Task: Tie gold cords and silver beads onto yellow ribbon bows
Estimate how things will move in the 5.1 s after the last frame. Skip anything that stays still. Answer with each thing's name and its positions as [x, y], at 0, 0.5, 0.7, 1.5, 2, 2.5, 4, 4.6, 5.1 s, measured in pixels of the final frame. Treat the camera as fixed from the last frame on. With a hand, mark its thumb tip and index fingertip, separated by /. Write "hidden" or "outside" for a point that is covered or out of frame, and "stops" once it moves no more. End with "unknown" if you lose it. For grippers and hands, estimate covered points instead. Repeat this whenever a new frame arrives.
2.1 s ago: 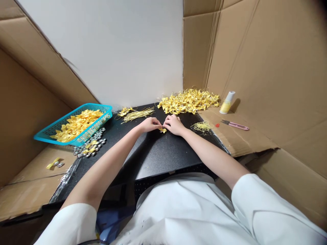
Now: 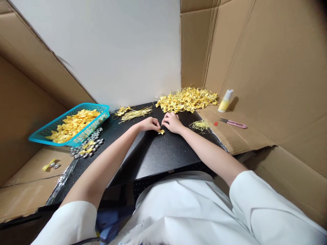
yellow ribbon bow with gold cord and silver bead: [161, 131] [161, 132] [161, 132] [162, 133] [162, 133] [164, 132] [165, 132] [164, 134] [151, 129]
pink thread snips: [234, 123] [234, 123] [234, 123] [227, 120] [228, 120] [169, 130] [167, 132] [223, 120] [221, 126]
right hand: [161, 123]/[162, 125] [161, 122]/[162, 124] [162, 122]/[162, 124] [219, 119]/[224, 116] [233, 119]/[233, 120] [170, 131]/[173, 135] [168, 131]/[172, 137] [222, 120]/[224, 122] [186, 126]/[187, 121]

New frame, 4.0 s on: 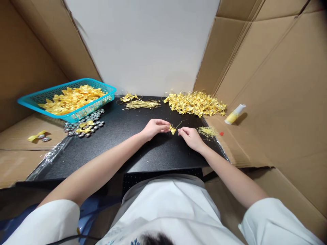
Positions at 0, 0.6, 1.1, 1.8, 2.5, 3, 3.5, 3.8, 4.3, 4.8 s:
yellow ribbon bow with gold cord and silver bead: [173, 130] [170, 132] [159, 124] [124, 161] [160, 156] [163, 156] [164, 161] [163, 159] [166, 157] [163, 156]
pink thread snips: [180, 131] [230, 132] [235, 137] stops
left hand: [172, 128]/[169, 126] [169, 130]/[169, 130] [164, 123]/[168, 124] [68, 33]/[87, 41] [159, 157]/[153, 162] [159, 157]/[155, 163] [162, 161]/[157, 169] [160, 156]/[157, 169] [163, 156]/[162, 163] [162, 158]/[160, 162]
right hand: [177, 129]/[178, 137] [227, 131]/[229, 133] [195, 129]/[196, 125] [129, 161]/[126, 160] [164, 153]/[160, 155] [169, 155]/[166, 151] [168, 159]/[169, 164] [167, 157]/[169, 166] [170, 157]/[171, 167] [167, 159]/[170, 167]

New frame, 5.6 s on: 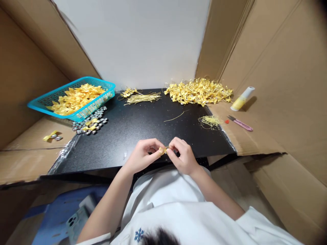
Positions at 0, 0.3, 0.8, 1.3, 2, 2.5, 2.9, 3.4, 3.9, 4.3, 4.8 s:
yellow ribbon bow with gold cord and silver bead: [163, 150] [164, 147] [164, 150] [167, 149] [164, 146] [166, 150] [166, 146] [171, 143] [171, 146] [173, 144] [172, 147]
left hand: [165, 151]/[164, 153] [163, 150]/[162, 150] [166, 151]/[169, 149] [164, 152]/[169, 153] [162, 147]/[161, 145] [164, 146]/[163, 158] [162, 142]/[162, 155] [166, 142]/[168, 151] [167, 144]/[169, 154] [168, 143]/[168, 147] [170, 147]/[166, 150]
right hand: [169, 149]/[171, 153] [169, 146]/[171, 152] [170, 147]/[169, 153] [169, 147]/[171, 154] [171, 142]/[172, 149] [171, 144]/[172, 151] [172, 144]/[171, 151] [170, 149]/[171, 141] [173, 142]/[173, 146] [210, 130]/[210, 123] [236, 122]/[238, 124]

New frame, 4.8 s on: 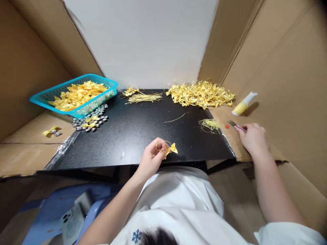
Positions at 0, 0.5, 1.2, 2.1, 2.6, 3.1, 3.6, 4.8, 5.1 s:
yellow ribbon bow with gold cord and silver bead: [171, 149] [179, 149] [187, 148] [202, 134] [209, 122] [207, 113] [201, 128] [173, 143] [173, 141]
pink thread snips: [240, 127] [245, 121] [202, 150] [219, 135] [239, 125] [245, 126] [246, 129] [249, 133] [249, 133]
left hand: [168, 148]/[164, 151] [179, 150]/[177, 155] [190, 155]/[187, 148] [208, 139]/[205, 133] [211, 126]/[210, 119] [202, 113]/[202, 115] [200, 129]/[193, 130] [171, 142]/[171, 142] [168, 142]/[169, 143]
right hand: [236, 127]/[239, 128] [248, 123]/[242, 125] [203, 155]/[197, 146] [214, 139]/[210, 134] [235, 127]/[232, 125] [243, 128]/[241, 127] [240, 128]/[241, 125] [178, 139]/[176, 141] [180, 136]/[179, 140]

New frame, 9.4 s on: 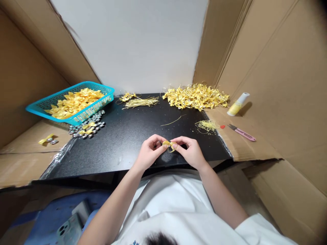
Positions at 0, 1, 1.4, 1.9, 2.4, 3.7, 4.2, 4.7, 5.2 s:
yellow ribbon bow with gold cord and silver bead: [170, 145] [171, 144] [171, 145] [170, 143] [168, 143] [169, 147] [172, 149] [173, 146] [168, 153]
left hand: [168, 146]/[166, 145] [170, 146]/[169, 146] [168, 144]/[168, 147] [169, 144]/[167, 146] [167, 146]/[168, 147] [168, 148]/[171, 150] [173, 148]/[168, 156] [171, 147]/[171, 154] [172, 145]/[168, 152]
right hand: [172, 145]/[170, 143] [175, 143]/[174, 139] [175, 143]/[175, 142] [175, 143]/[176, 142] [171, 146]/[172, 145] [173, 144]/[173, 148] [174, 145]/[173, 148] [175, 141]/[175, 145] [172, 148]/[171, 150]

